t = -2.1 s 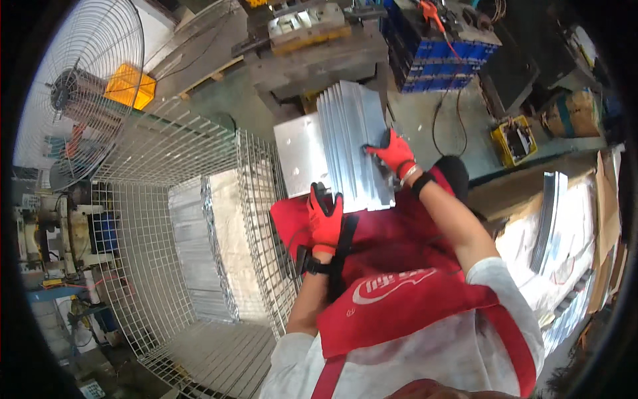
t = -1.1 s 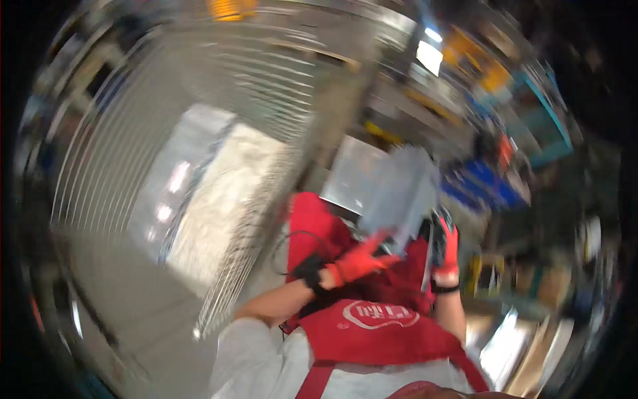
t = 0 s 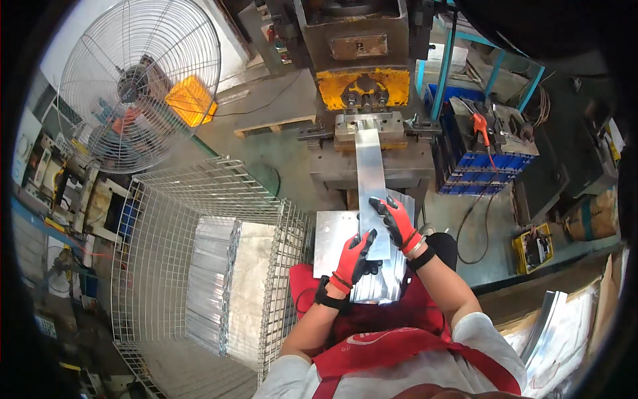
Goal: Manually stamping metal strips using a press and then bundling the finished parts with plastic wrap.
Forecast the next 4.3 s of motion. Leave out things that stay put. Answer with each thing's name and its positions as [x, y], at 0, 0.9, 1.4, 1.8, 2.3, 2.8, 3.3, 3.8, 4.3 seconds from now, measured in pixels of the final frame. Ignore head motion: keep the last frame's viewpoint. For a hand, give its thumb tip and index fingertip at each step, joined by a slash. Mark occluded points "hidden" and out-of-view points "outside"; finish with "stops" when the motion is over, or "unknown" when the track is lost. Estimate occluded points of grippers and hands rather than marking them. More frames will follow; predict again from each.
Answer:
flat silver metal strip: [372, 192] [375, 183] [376, 183] [376, 181] [375, 183] [366, 184] [370, 266] [375, 193] [377, 180]
left hand: [376, 242]/[377, 239] [373, 212]/[378, 216] [373, 211]/[379, 214] [372, 213]/[379, 217] [373, 215]/[377, 219] [365, 236]/[369, 224] [343, 275]/[340, 251] [381, 252]/[380, 229] [373, 214]/[382, 217]
right hand: [379, 206]/[373, 203] [384, 198]/[377, 193] [383, 199]/[378, 196] [384, 197]/[377, 194] [383, 198]/[376, 198] [374, 207]/[378, 195] [409, 262]/[400, 249] [384, 183]/[388, 189] [387, 173]/[385, 178]

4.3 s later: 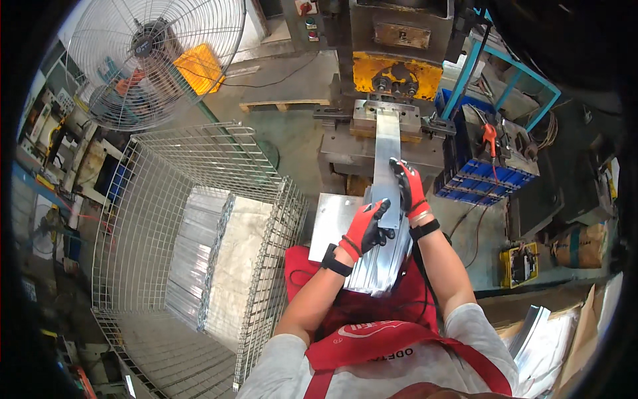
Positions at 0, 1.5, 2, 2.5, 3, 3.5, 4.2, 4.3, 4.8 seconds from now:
flat silver metal strip: [387, 168] [385, 170] [322, 225] [323, 232] [324, 233] [324, 229] stops
flat silver metal strip: hidden hidden hidden [402, 234] [405, 238] [413, 235] [385, 200] [386, 196] [385, 173]
left hand: [380, 201]/[387, 206] [382, 207]/[388, 212] [323, 263]/[324, 260] [322, 262]/[315, 267] [315, 262]/[299, 254] [336, 263]/[328, 253] [375, 249]/[376, 228] [371, 247]/[372, 225] [371, 215]/[378, 218]
right hand: [397, 163]/[394, 168] [391, 174]/[386, 174] [413, 223]/[402, 216] [396, 242]/[422, 223] [398, 239]/[422, 224] [412, 232]/[426, 229] [405, 196]/[414, 181] [397, 201]/[389, 195] [390, 173]/[390, 180]

